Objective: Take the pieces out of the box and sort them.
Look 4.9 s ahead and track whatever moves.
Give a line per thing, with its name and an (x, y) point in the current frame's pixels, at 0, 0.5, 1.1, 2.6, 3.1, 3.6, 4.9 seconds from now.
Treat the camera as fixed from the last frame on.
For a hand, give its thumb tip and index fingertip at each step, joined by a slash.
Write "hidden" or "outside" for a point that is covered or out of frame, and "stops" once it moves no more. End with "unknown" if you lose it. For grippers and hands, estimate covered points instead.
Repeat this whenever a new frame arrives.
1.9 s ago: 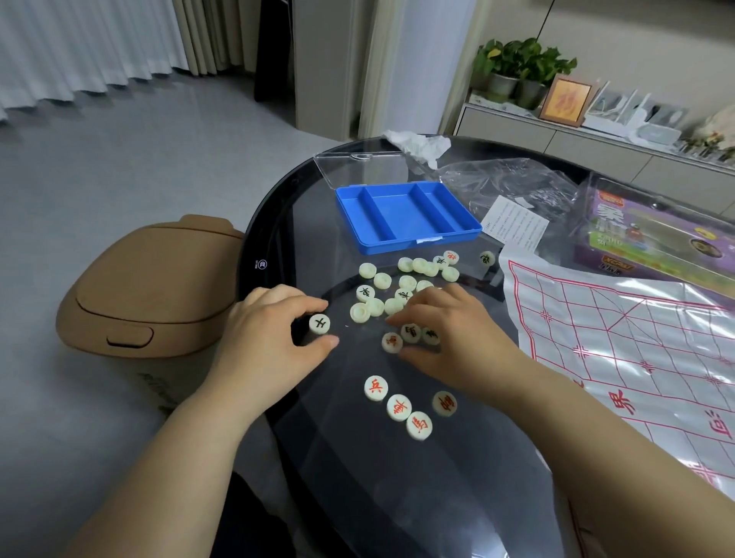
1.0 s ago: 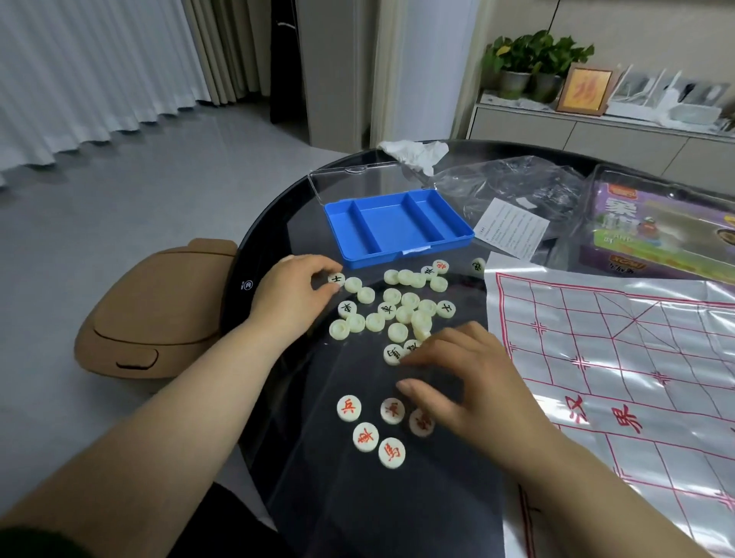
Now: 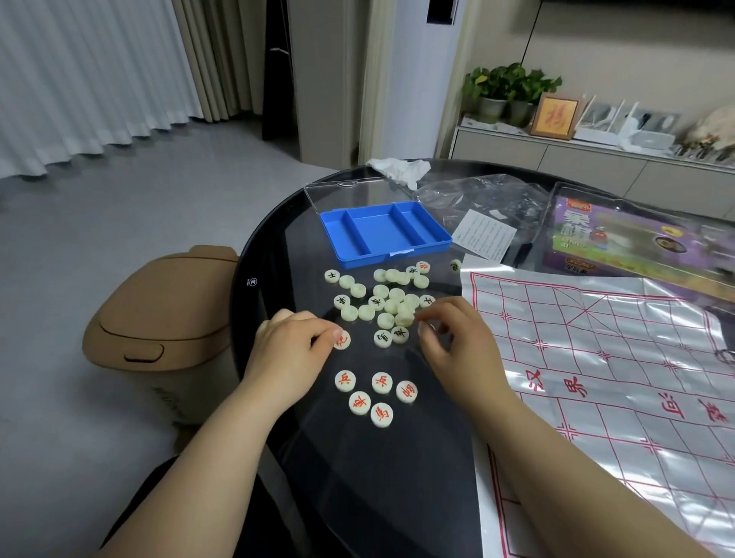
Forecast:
round chess piece, red cannon: (341, 339) (320, 352) stops
round chess piece, red advisor: (349, 313) (349, 313) hidden (345, 311) (342, 312) (330, 308) (325, 336)
round chess piece, black horse: (382, 338) (382, 338) (374, 332) hidden hidden (301, 281) (301, 281)
round chess piece, black character: (400, 335) (400, 335) (398, 333) (374, 318) (385, 317) (380, 330) hidden
left hand: (333, 313)/(343, 316) (333, 312)/(341, 304) (393, 323)/(395, 307) (353, 305)/(354, 287) (348, 306)/(344, 299) (326, 286)/(320, 296) (332, 316)/(313, 328)
right hand: (417, 321)/(411, 313) (390, 325)/(382, 298) (399, 351)/(393, 336) (368, 331)/(373, 325) (380, 303)/(369, 299) (375, 317)/(365, 307) (370, 299)/(364, 282)

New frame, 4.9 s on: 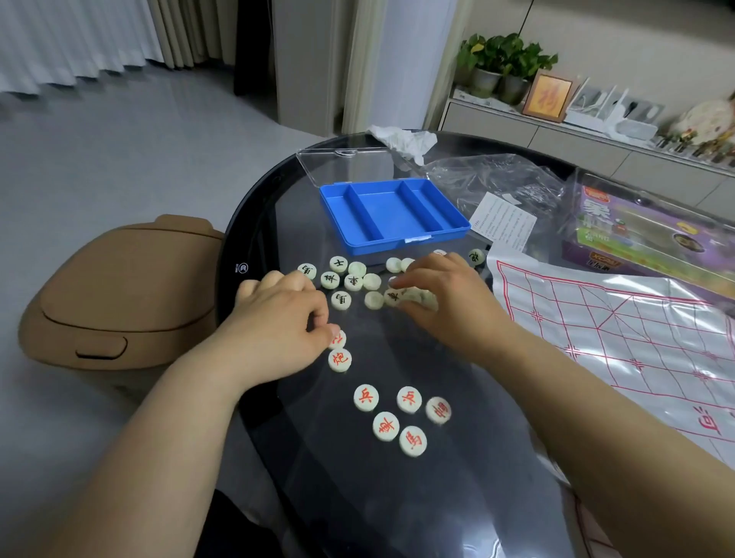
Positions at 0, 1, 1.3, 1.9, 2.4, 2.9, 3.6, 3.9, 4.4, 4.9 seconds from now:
round chess piece, red advisor: (336, 339) (344, 356) stops
round chess piece, black character: (373, 300) (392, 323) (407, 347) (354, 306) stops
round chess piece, red soldier: hidden hidden hidden hidden hidden hidden hidden (400, 290) (412, 323) (415, 329)
round chess piece, black soldier: (371, 281) (371, 281) (371, 281) (371, 281) (371, 281) (370, 281) (369, 282) (369, 282) (382, 276) (390, 280)
left hand: (345, 315)/(324, 330) (348, 305)/(357, 303) (358, 310)/(366, 308) (339, 290)/(344, 281) (364, 303)/(366, 293) (345, 282)/(347, 265) (338, 285)/(344, 276) (378, 275)/(388, 257) (390, 259)/(390, 253) (386, 255)/(399, 249)
right hand: (389, 295)/(380, 274) (382, 315)/(386, 316) (394, 331)/(379, 329) (378, 288)/(364, 270) (373, 293)/(365, 292) (363, 268)/(356, 259) (369, 273)/(369, 269) (391, 285)/(393, 272) (414, 312)/(393, 302) (420, 317)/(398, 304)

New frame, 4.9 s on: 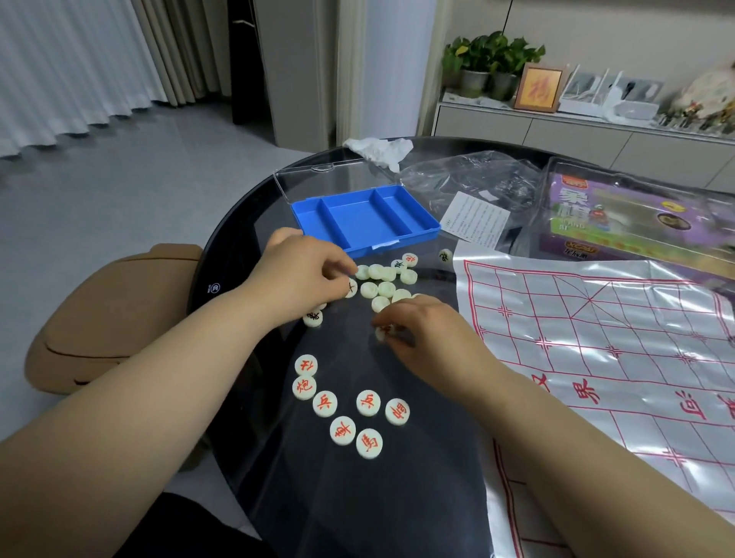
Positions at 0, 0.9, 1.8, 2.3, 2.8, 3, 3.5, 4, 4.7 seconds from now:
round chess piece, red soldier: (381, 334) (387, 349) (375, 375) stops
round chess piece, black soldier: (350, 288) (354, 304) hidden hidden (345, 293) stops
round chess piece, red elephant: hidden hidden (421, 323) (388, 337) (353, 378) stops
round chess piece, red horse: hidden hidden (437, 339) (429, 336) (416, 345) (417, 344) (410, 367) stops
round chess piece, red advisor: hidden hidden hidden hidden (401, 299) (401, 299) (401, 298) (395, 297) (337, 337)
round chess piece, black soldier: hidden (420, 301) (420, 301) (420, 301) (420, 301) (420, 301) (420, 301) (421, 306) (402, 337)
left hand: (346, 264)/(361, 257) (364, 296)/(364, 289) (438, 318)/(454, 292) (412, 337)/(412, 319) (371, 368)/(379, 354) (365, 343)/(372, 339) (411, 299)/(422, 266) (409, 301)/(414, 281) (342, 321)/(357, 316)
right hand: (380, 322)/(361, 310) (380, 337)/(361, 314) (424, 334)/(423, 312) (424, 339)/(442, 353) (408, 322)/(412, 342) (408, 316)/(416, 329) (401, 337)/(396, 334) (412, 301)/(409, 283) (391, 332)/(378, 317)

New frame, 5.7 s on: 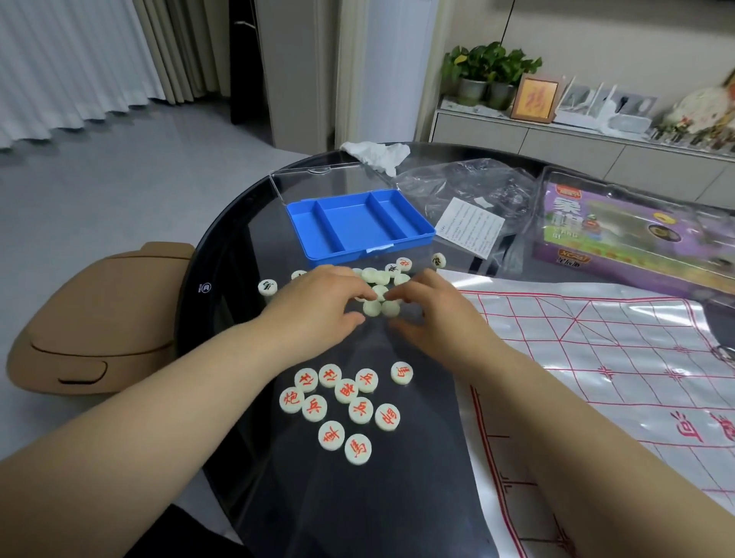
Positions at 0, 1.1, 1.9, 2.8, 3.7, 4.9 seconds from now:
round chess piece, red soldier: (371, 307) (361, 334) (345, 372) (351, 371) stops
round chess piece, black cannon: (390, 307) (403, 327) (357, 313) hidden (353, 312) (353, 312)
round chess piece, red elephant: hidden hidden hidden (372, 286) (327, 329) (331, 364)
left hand: (369, 308)/(381, 286) (373, 322)/(385, 321) (352, 361)/(362, 356) (378, 276)/(377, 261) (322, 322)/(342, 312) (350, 286)/(359, 272)
right hand: (385, 311)/(380, 285) (396, 316)/(391, 315) (348, 309)/(341, 289) (409, 289)/(403, 283) (402, 308)/(398, 308) (373, 291)/(385, 276)

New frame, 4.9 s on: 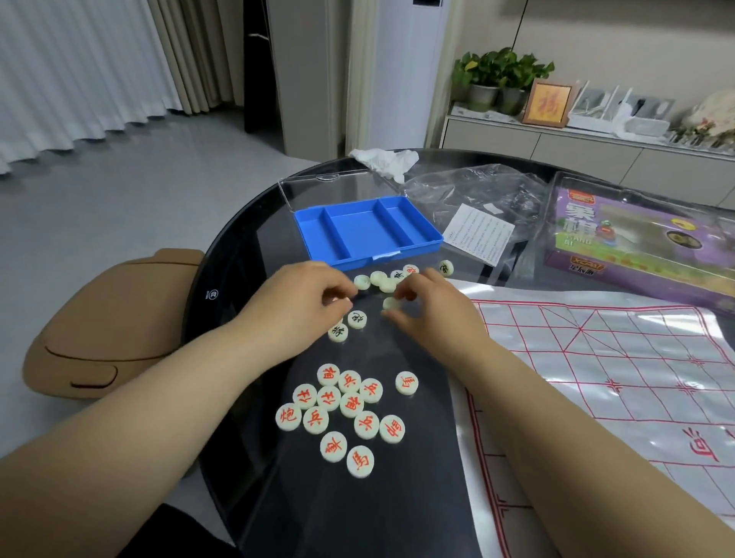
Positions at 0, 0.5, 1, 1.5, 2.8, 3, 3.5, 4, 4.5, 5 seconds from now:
round chess piece, black chariot: (392, 304) (409, 318) (395, 334) (398, 329) (377, 324) stops
round chess piece, red soldier: (362, 282) (369, 281) (375, 279) (371, 283) (321, 364) stops
round chess piece, red chariot: hidden hidden hidden hidden (391, 284) (385, 287) (369, 296) (350, 306) (302, 392) (303, 393)
round chess piece, black soldier: hidden hidden hidden (411, 287) (413, 289) hidden hidden hidden (402, 337) (394, 334)
white chess board sheet with red grid: (620, 420) (620, 420) (620, 420) (620, 420) (620, 420) (620, 420) (620, 420) (635, 425) (621, 427) (640, 436)
left hand: (354, 294)/(364, 279) (387, 276)/(386, 265) (381, 265)/(389, 248) (367, 273)/(382, 257) (386, 276)/(388, 265) (402, 277)/(398, 264) (388, 265)/(397, 244) (350, 290)/(359, 271) (305, 372)/(313, 362) (307, 358)/(315, 349)
right hand: (379, 299)/(391, 284) (410, 298)/(410, 309) (399, 310)/(394, 291) (392, 324)/(381, 302) (410, 281)/(416, 278) (426, 299)/(436, 313) (422, 293)/(411, 283) (429, 293)/(417, 287) (402, 317)/(389, 317) (389, 326)/(385, 306)

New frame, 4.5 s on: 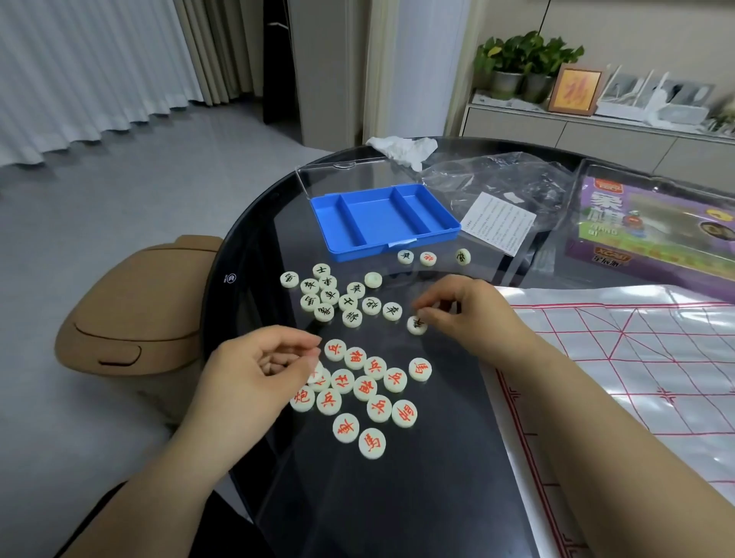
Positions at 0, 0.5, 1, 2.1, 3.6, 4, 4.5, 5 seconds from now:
round chess piece, black soldier: (405, 257) (405, 257) hidden (406, 234) (291, 298) (290, 315) stops
round chess piece, black cannon: (463, 257) (463, 257) (463, 257) (478, 269) (379, 301) stops
white chess board sheet with red grid: (643, 420) (663, 429) (671, 400) (658, 400) (637, 393) (617, 389) (626, 397) (653, 404)
left hand: (320, 354)/(327, 344) (322, 340)/(330, 330) (407, 241)/(433, 236) (410, 231)/(422, 195) (290, 295)/(292, 256) (290, 310)/(295, 276) (297, 304)/(296, 264) (298, 304)/(293, 261)
right hand: (417, 304)/(403, 304) (403, 313)/(400, 293) (464, 259)/(462, 224) (480, 263)/(464, 249) (408, 268)/(393, 255) (364, 269)/(369, 267) (379, 257)/(394, 274) (413, 261)/(425, 243)

